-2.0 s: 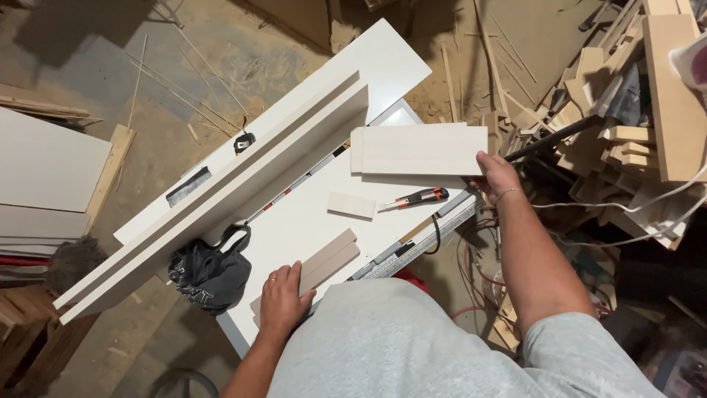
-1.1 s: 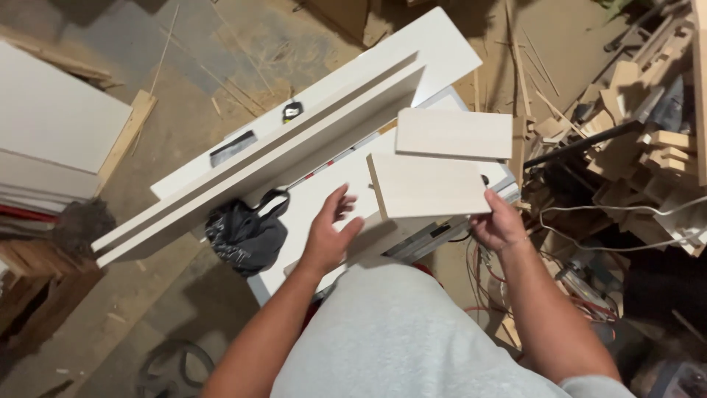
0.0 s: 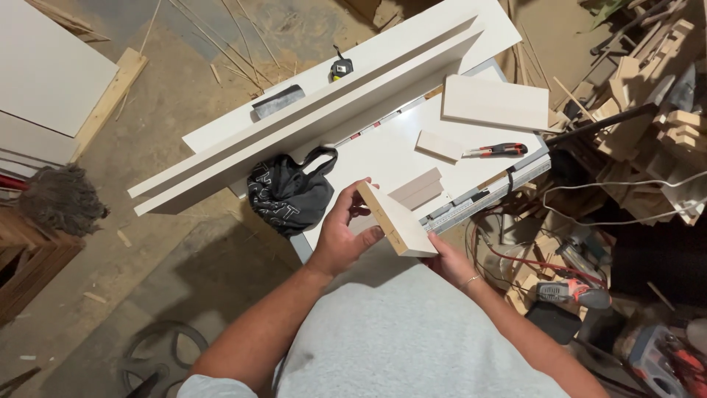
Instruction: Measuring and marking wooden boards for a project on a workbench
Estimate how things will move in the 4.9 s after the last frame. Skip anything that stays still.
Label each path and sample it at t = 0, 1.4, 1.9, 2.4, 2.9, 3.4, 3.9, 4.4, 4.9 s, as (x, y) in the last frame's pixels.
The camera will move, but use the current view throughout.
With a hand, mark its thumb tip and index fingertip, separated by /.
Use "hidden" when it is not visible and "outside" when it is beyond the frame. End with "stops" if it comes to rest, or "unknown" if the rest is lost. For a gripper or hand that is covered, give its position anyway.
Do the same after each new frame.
short pale wooden board: (398, 220) (393, 220) (374, 212) (366, 211) (364, 213) (357, 207) (368, 174) (376, 183) (373, 189)
left hand: (386, 231)/(367, 179) (357, 236)/(345, 175) (319, 210)/(314, 162) (311, 209)/(295, 155) (293, 193)/(284, 151) (279, 174)/(284, 145) (344, 122)/(323, 105) (360, 133)/(350, 104) (358, 136)/(318, 104)
right hand: (427, 227)/(418, 234) (438, 229)/(431, 216) (439, 238)/(431, 227) (450, 241)/(443, 226) (458, 249)/(461, 221) (452, 263)/(431, 242) (427, 325)/(405, 244) (401, 289)/(408, 281) (403, 297)/(407, 240)

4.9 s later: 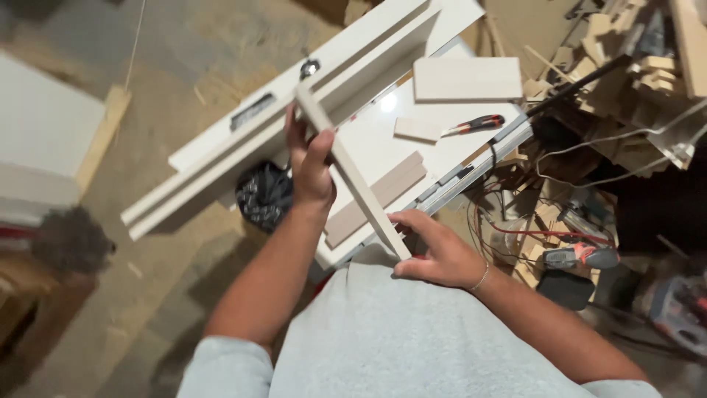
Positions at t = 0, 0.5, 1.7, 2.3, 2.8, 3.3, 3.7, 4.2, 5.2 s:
short pale wooden board: (351, 175) (401, 176) (472, 79) (470, 78) (464, 93) (508, 56) (471, 18) (454, 33) (456, 30)
short pale wooden board: (467, 80) (467, 80) (467, 80) (478, 91) (473, 113) (510, 81) (462, 40) (445, 61) (447, 62)
long pale wooden board: (285, 127) (285, 127) (285, 127) (285, 127) (310, 126) (288, 144) (288, 157) (296, 163) (297, 158)
left hand: (329, 127)/(289, 103) (324, 140)/(322, 137) (441, 87)/(419, 88) (439, 99)/(419, 89) (326, 108)/(314, 94) (302, 133)/(290, 115) (295, 149)/(289, 141) (300, 161)/(297, 152) (299, 154)/(295, 152)
right hand: (394, 273)/(391, 218) (470, 194)/(463, 182) (509, 60)/(517, 61) (509, 58)/(506, 65) (507, 71)/(499, 78) (563, 54)/(555, 56) (516, 35)/(509, 42) (487, 56)/(486, 69) (479, 64)/(480, 82)

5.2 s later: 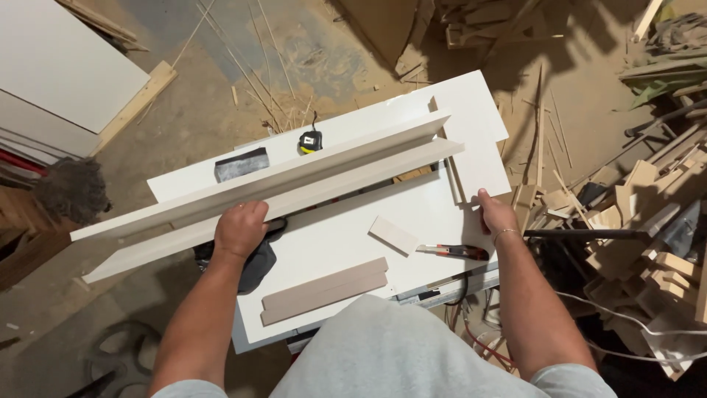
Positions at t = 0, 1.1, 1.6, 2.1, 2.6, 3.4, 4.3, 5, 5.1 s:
long pale wooden board: (267, 180) (267, 180) (267, 180) (275, 174) (246, 168) (234, 253) (314, 329) (370, 305) (348, 290)
long pale wooden board: (276, 207) (282, 201) (291, 195) (296, 197) (289, 199) (257, 191) (272, 189) stops
left hand: (264, 218)/(259, 216) (264, 216)/(259, 210) (265, 215)/(258, 204) (266, 212)/(253, 205) (257, 206)/(254, 208) (260, 208)/(241, 177) (275, 355)/(278, 317) (304, 318)/(305, 328) (288, 329)/(295, 339)
right hand: (480, 190)/(479, 204) (411, 148)/(395, 151) (360, 146)/(370, 146) (275, 181)/(278, 166) (264, 170)/(263, 154) (365, 273)/(355, 254) (373, 340)/(368, 330) outside outside/(399, 395)

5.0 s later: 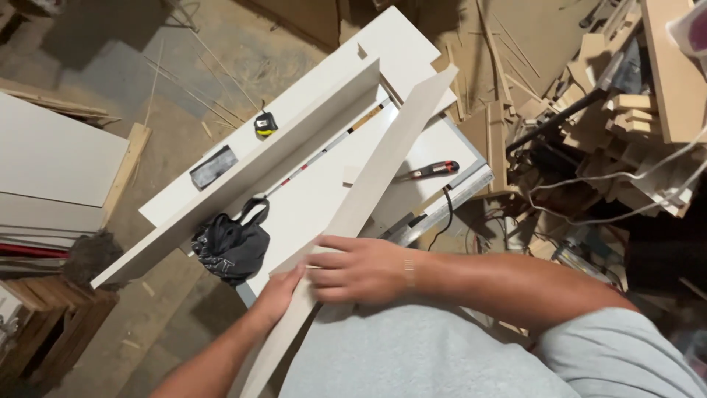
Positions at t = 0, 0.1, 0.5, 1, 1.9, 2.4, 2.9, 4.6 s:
long pale wooden board: (348, 221) (338, 231) (310, 241) (310, 253) (283, 254) (319, 249) (326, 246) (368, 211)
black and orange utility knife: (431, 170) (431, 170) (425, 176) (379, 182) (359, 227) (466, 206) (458, 212) (565, 170)
left hand: (305, 263)/(313, 277) (295, 278)/(308, 290) (265, 322)/(278, 338) (261, 323)/(267, 341) (230, 302)/(234, 315) (286, 261)/(277, 270) (302, 250)/(288, 260) (340, 212)/(329, 222)
right hand: (322, 297)/(321, 292) (352, 290)/(388, 276) (425, 183)/(427, 177) (370, 191)/(371, 184) (340, 249)/(336, 238) (461, 181)/(448, 187) (446, 191)/(452, 198) (566, 144)/(554, 159)

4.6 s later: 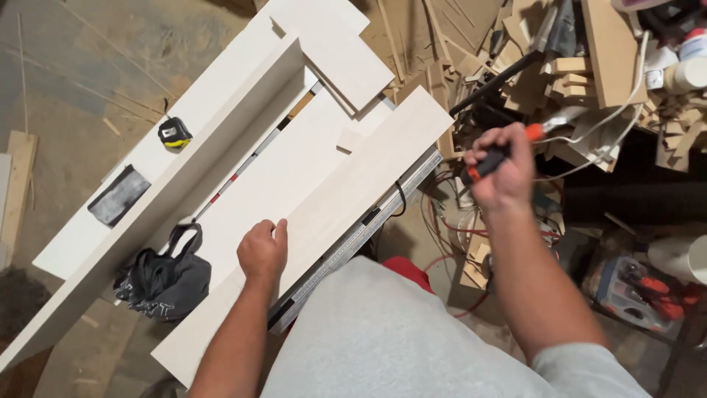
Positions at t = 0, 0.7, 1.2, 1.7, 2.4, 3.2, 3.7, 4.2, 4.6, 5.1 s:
long pale wooden board: (315, 221) (320, 223) (331, 214) (350, 208) (354, 183) (353, 183) (369, 180) (382, 170) stops
black and orange utility knife: (510, 147) hidden hidden (488, 155) (479, 129) (477, 132) (467, 139) (457, 146) stops
left hand: (284, 224)/(274, 234) (304, 222)/(306, 209) (375, 168)/(370, 150) (397, 145)/(379, 135) (404, 135)/(383, 128) (401, 139)/(381, 131) (400, 144)/(382, 134) stops

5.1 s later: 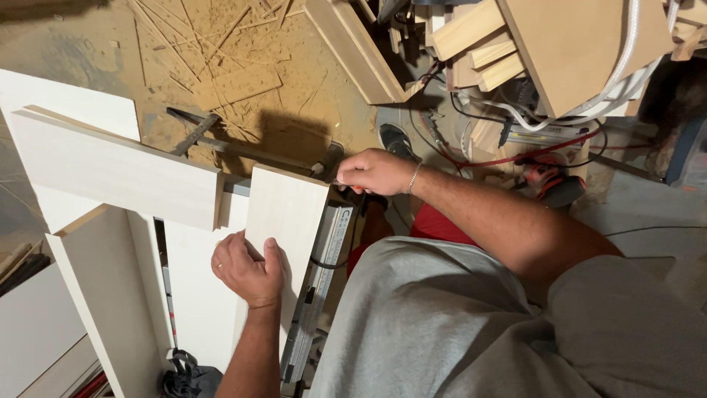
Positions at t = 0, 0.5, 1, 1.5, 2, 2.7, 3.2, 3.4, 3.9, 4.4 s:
long pale wooden board: (265, 296) (267, 298) (266, 298) (267, 298) (267, 298) (269, 295) (269, 297) (268, 296) (266, 292) (253, 312)
black and orange utility knife: (351, 187) (345, 188) (346, 192) (350, 189) (383, 209) (341, 189) (338, 187) (339, 184) (341, 167) (334, 178)
right hand: (342, 178)/(339, 186) (339, 179)/(339, 188) (343, 184)/(341, 194) (342, 167)/(335, 180) (365, 196)/(362, 193) (349, 193)/(333, 180) (345, 193)/(332, 180) (345, 190)/(332, 177) (349, 174)/(341, 168) (340, 180)/(338, 175)

